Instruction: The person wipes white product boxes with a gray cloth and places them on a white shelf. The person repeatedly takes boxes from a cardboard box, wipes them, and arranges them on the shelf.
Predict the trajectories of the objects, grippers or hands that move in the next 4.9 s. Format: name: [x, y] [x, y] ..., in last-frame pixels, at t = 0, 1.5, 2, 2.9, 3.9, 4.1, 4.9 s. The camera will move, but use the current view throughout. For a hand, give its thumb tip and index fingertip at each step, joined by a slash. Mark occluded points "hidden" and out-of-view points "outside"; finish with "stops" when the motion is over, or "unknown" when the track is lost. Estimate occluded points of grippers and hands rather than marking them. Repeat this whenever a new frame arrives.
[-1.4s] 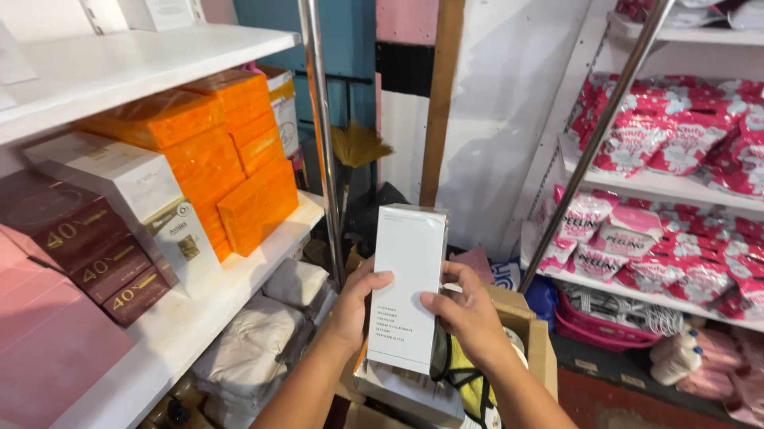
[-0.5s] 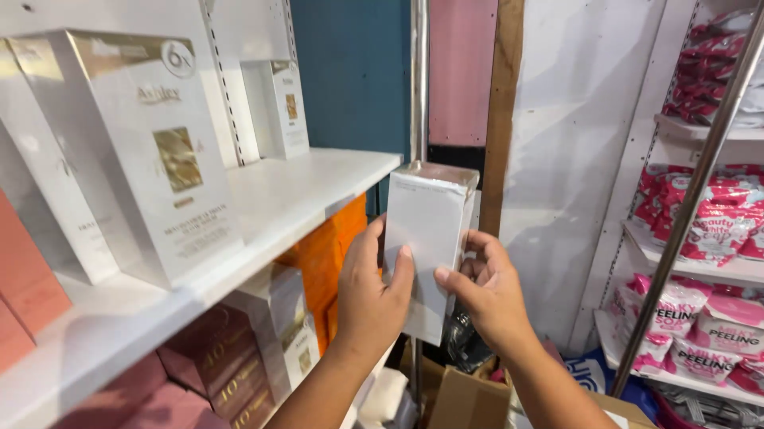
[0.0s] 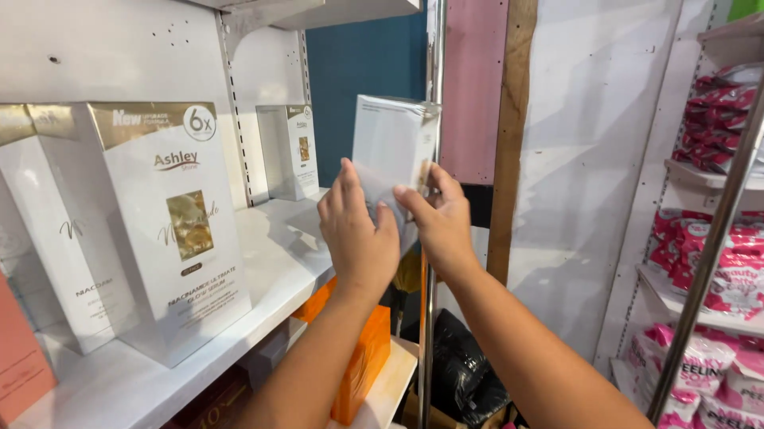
white and gold Ashley serum box: [394, 161] [305, 153] [304, 156] stops
left hand: [385, 205]/[344, 161] [320, 183]/[284, 157] [315, 213]/[298, 175] [302, 220]/[296, 173] [304, 224]/[293, 175] [305, 225]/[293, 175] [310, 227]/[298, 178]
right hand: [400, 190]/[412, 164] [316, 180]/[336, 169] [319, 194]/[326, 180] [309, 195]/[320, 196] [305, 215]/[299, 179] [306, 220]/[300, 181] [305, 225]/[300, 183]

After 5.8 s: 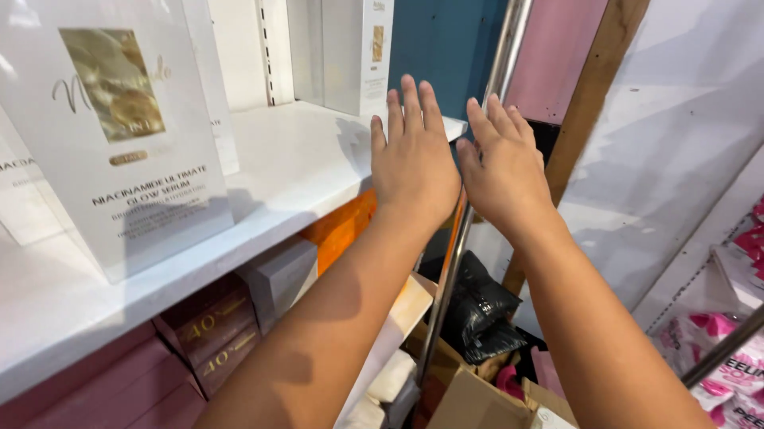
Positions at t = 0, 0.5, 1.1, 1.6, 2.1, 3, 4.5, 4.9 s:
white and gold Ashley serum box: [107, 107] [107, 107] [107, 107] [107, 107] [107, 107] [107, 107] outside outside
left hand: [451, 149]/[420, 83] [462, 247]/[434, 176] [337, 309]/[271, 213] [191, 335]/[2, 212] [69, 278]/outside outside unknown
right hand: [462, 144]/[474, 102] [464, 244]/[475, 183] [368, 299]/[375, 218] [236, 294]/[249, 190] [137, 256]/[185, 117] [25, 204]/[95, 29] unknown

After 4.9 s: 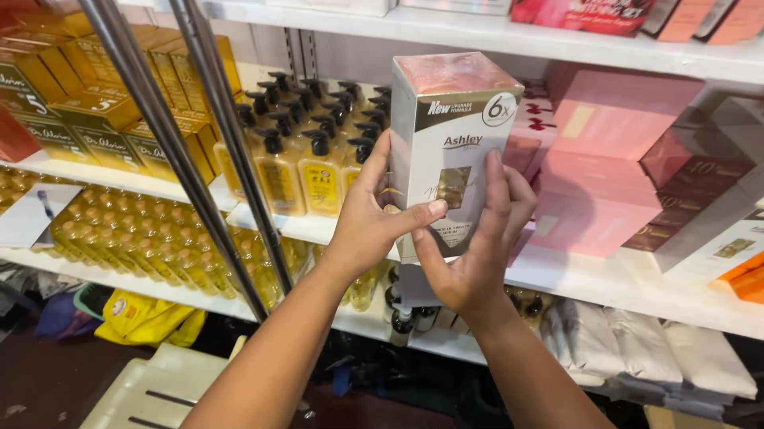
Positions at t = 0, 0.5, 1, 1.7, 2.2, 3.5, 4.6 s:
white and gold Ashley serum box: [451, 161] [401, 217] [399, 265] [507, 297] [595, 343] outside outside
left hand: [439, 208]/[397, 130] [387, 259]/[360, 189] [381, 295]/[380, 238] [487, 331]/[481, 266] [579, 386]/[560, 307] outside outside
right hand: [418, 228]/[497, 160] [388, 268]/[427, 209] [406, 295]/[428, 260] [514, 335]/[544, 297] [610, 390]/[648, 350] outside outside

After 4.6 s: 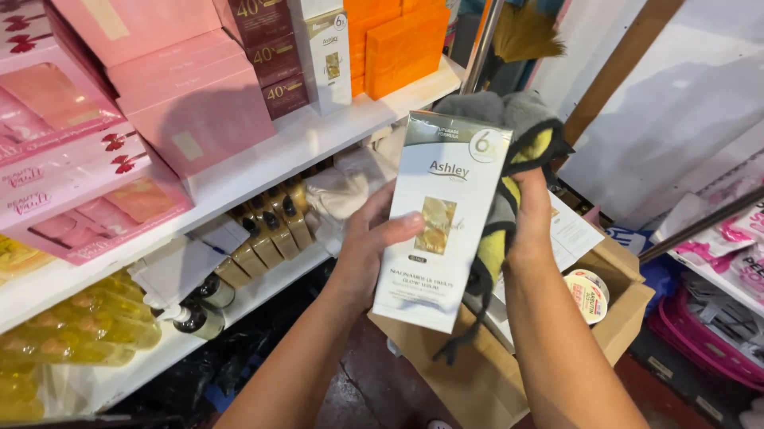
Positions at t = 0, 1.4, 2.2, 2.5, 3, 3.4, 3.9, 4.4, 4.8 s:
white and gold Ashley serum box: [439, 222] [480, 192] [384, 194] [365, 187] [332, 137] [366, 132] [375, 150] [341, 120] [339, 124]
gray and yellow cloth: [516, 179] [544, 187] [444, 78] [426, 83] [382, 199] [401, 204] [444, 94] [404, 216] [368, 239]
left hand: [414, 222]/[420, 181] [449, 182]/[460, 145] [382, 185]/[380, 131] [348, 181]/[363, 132] [293, 114]/[341, 116] [337, 107]/[333, 81] [346, 118]/[359, 80] [305, 97]/[328, 69] [324, 118]/[295, 65]
right hand: [519, 155]/[493, 134] [530, 178]/[511, 164] [454, 114]/[491, 1] [427, 108]/[451, 63] [384, 194]/[413, 154] [415, 179]/[419, 152] [466, 82]/[497, 26] [422, 184]/[399, 170] [400, 182]/[374, 182]

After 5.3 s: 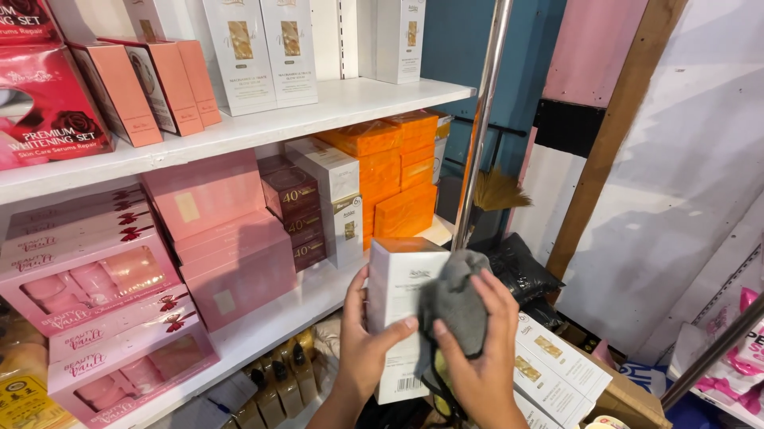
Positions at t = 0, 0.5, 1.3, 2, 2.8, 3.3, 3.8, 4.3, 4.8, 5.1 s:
white and gold Ashley serum box: [406, 319] [405, 327] [412, 321] [422, 301] [408, 280] [411, 298] [432, 310] [460, 319] [517, 352] [510, 321]
gray and yellow cloth: [460, 316] [447, 292] [472, 353] [467, 352] [457, 369] [472, 343] [480, 349] [509, 328] [576, 345] [568, 379]
left hand: [411, 321]/[370, 269] [436, 350]/[411, 293] [405, 316]/[420, 281] [439, 301]/[387, 252] [399, 288]/[368, 259] [430, 330]/[372, 277] [438, 329]/[398, 281] [460, 333]/[428, 275] [498, 359]/[491, 305] [491, 324]/[506, 293]
right hand: [439, 323]/[476, 280] [418, 349]/[400, 296] [471, 347]/[459, 323] [461, 328]/[474, 287] [481, 308]/[452, 304] [485, 309]/[482, 296] [466, 343]/[495, 302] [488, 323]/[526, 282] [582, 314]/[585, 284] [570, 343]/[572, 317]

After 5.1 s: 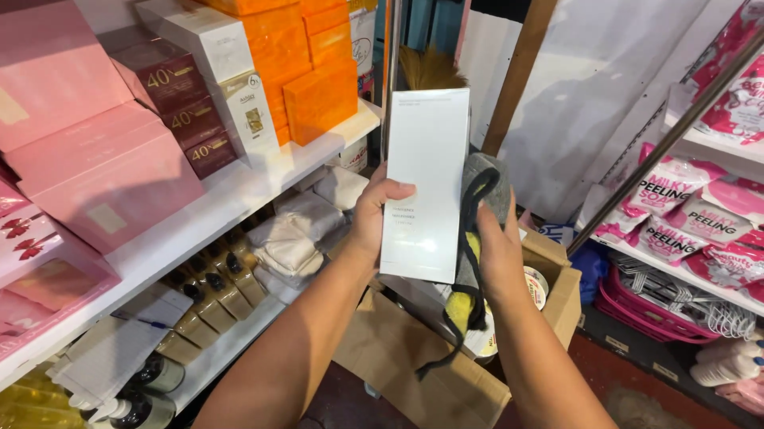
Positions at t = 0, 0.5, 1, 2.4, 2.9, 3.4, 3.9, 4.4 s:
white and gold Ashley serum box: [424, 185] [421, 177] [394, 198] outside outside outside outside outside
gray and yellow cloth: [480, 232] [483, 225] [463, 255] hidden hidden hidden hidden hidden
left hand: [403, 189]/[421, 157] [398, 182]/[416, 158] [376, 201]/[386, 178] outside outside outside outside outside
right hand: [481, 197]/[487, 175] [481, 205]/[493, 167] [449, 236]/[473, 199] [316, 10]/outside outside outside outside outside

